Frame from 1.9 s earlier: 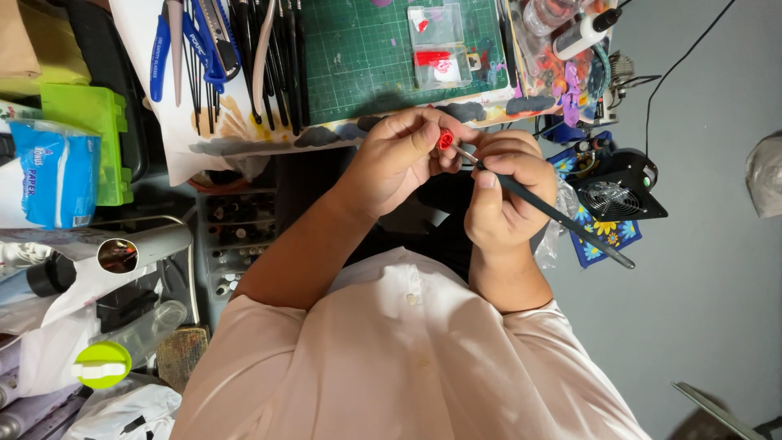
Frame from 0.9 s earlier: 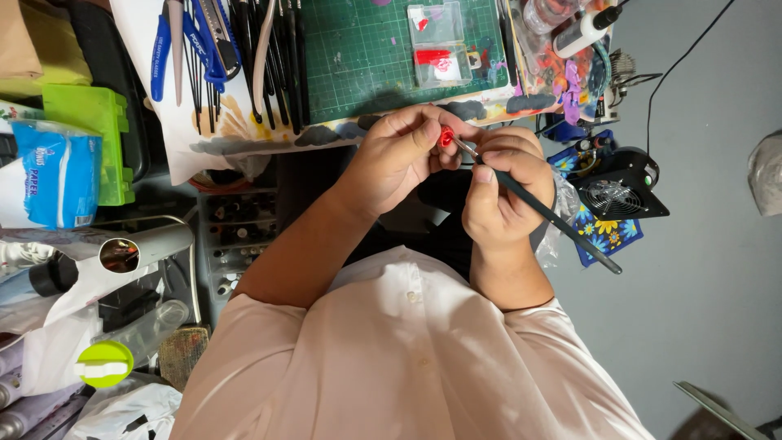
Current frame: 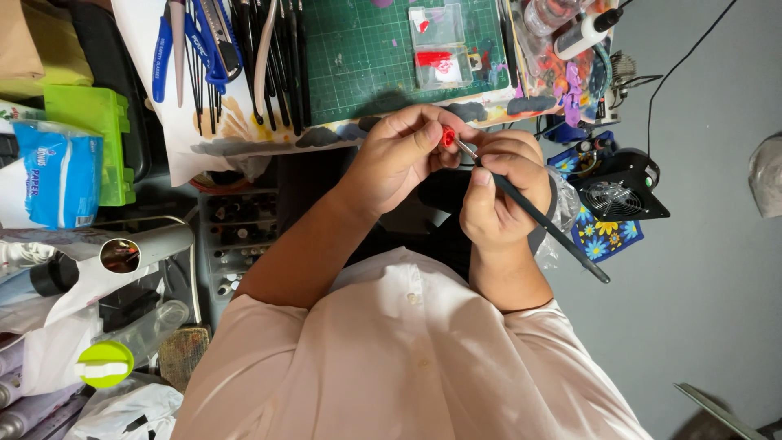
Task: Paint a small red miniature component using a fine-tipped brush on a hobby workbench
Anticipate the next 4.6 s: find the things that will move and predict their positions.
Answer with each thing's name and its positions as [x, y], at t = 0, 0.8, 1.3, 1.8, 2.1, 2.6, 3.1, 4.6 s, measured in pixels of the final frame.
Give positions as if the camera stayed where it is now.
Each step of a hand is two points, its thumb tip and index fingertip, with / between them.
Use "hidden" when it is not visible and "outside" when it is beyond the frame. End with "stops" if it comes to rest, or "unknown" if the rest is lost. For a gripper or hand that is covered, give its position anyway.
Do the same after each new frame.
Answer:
small red miniature figure head: [447, 137] [446, 136] [446, 136] [447, 137] [446, 133] [477, 166] [529, 211] [530, 234]
black-handled fine paintbrush: [530, 209] [523, 212] [520, 211] [517, 214] [532, 209] [567, 223] [583, 265] [594, 275]
left hand: [439, 120]/[462, 121] [439, 122]/[461, 120] [438, 122]/[460, 120] [439, 123]/[459, 120] [437, 122]/[457, 117] [472, 165]/[488, 143] [511, 207]/[521, 184] [514, 225]/[520, 206]
right hand: [480, 166]/[486, 160] [477, 165]/[482, 160] [475, 165]/[478, 160] [476, 168]/[479, 162] [483, 170]/[488, 163] [552, 194]/[548, 179] [535, 227]/[576, 238] [549, 249]/[585, 253]

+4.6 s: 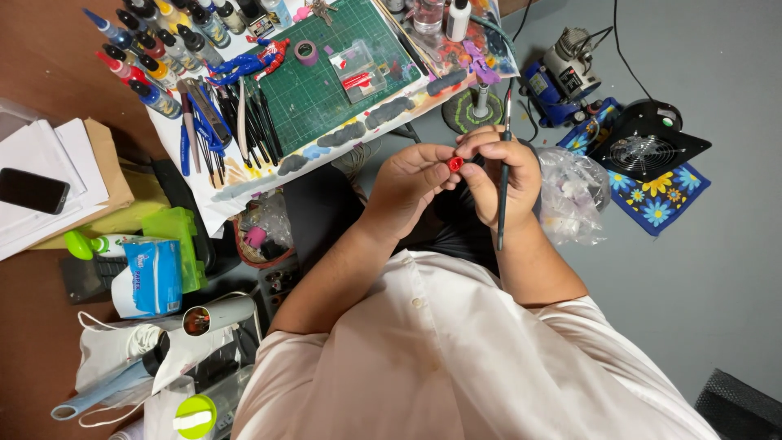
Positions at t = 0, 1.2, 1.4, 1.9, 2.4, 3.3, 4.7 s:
small red miniature figure head: [455, 164] [465, 171] [465, 172] [467, 170] [376, 110] [332, 109] hidden
black-handled fine paintbrush: [505, 167] [513, 171] [515, 174] [518, 170] [497, 175] [476, 175] [475, 175]
left hand: [448, 166]/[452, 153] [469, 182]/[465, 163] [470, 182]/[466, 164] [469, 179]/[466, 158] [373, 121]/[379, 100] [330, 108]/[331, 98] [240, 71]/[232, 72]
right hand: [463, 164]/[482, 150] [484, 162]/[489, 154] [485, 163]/[490, 156] [487, 161]/[495, 151] [478, 161]/[478, 148] [458, 167]/[454, 160] [456, 168]/[453, 160]

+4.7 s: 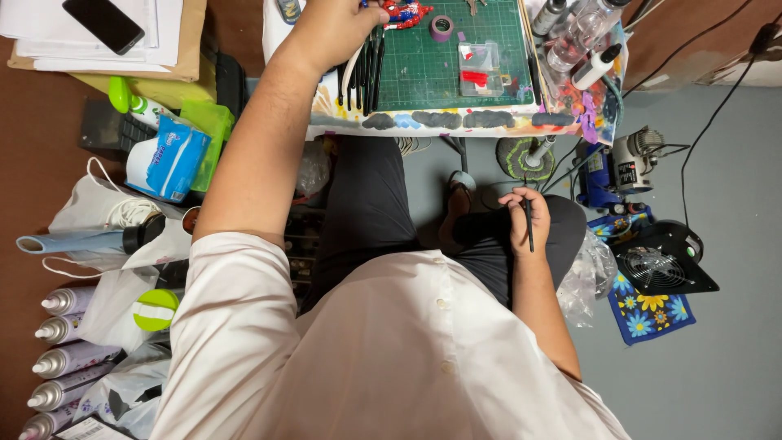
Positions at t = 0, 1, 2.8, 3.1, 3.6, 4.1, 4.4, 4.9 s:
black-handled fine paintbrush: [528, 215] [521, 210] [487, 215] [493, 215] [497, 211] [505, 212] [501, 203] [492, 192]
right hand: [513, 201]/[514, 193] [503, 196]/[503, 185] [477, 211]/[473, 200] [480, 209]/[477, 198] [486, 204]/[482, 196] [488, 206]/[485, 194] [483, 193]/[477, 187] [473, 180]/[467, 179]

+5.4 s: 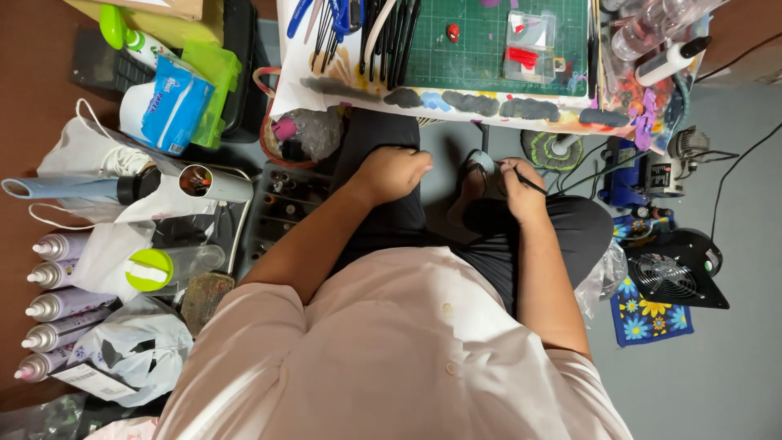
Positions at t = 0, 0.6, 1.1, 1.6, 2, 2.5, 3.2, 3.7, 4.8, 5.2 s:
small red miniature figure head: [453, 33] [453, 33] [453, 33] [453, 33] [453, 33] [453, 33] [450, 34] [545, 160] [576, 260] [575, 263]
black-handled fine paintbrush: [520, 178] [521, 178] [521, 179] [522, 179] [522, 178] [521, 179] [525, 179] [580, 230] [639, 320] [641, 327]
left hand: [430, 166]/[412, 175] [431, 170]/[416, 178] [430, 169]/[415, 180] [430, 169]/[415, 178] [430, 169]/[417, 178] [430, 171]/[419, 178] [439, 34]/[451, 32] [541, 166]/[560, 150] [576, 262]/[588, 257] [574, 262]/[597, 257]
right hand: [503, 166]/[499, 165] [504, 166]/[499, 166] [504, 166]/[500, 165] [505, 166]/[501, 165] [504, 166]/[500, 165] [505, 167]/[501, 166] [510, 165]/[504, 164] [571, 189]/[555, 173] [582, 308]/[600, 298] [591, 312]/[611, 304]

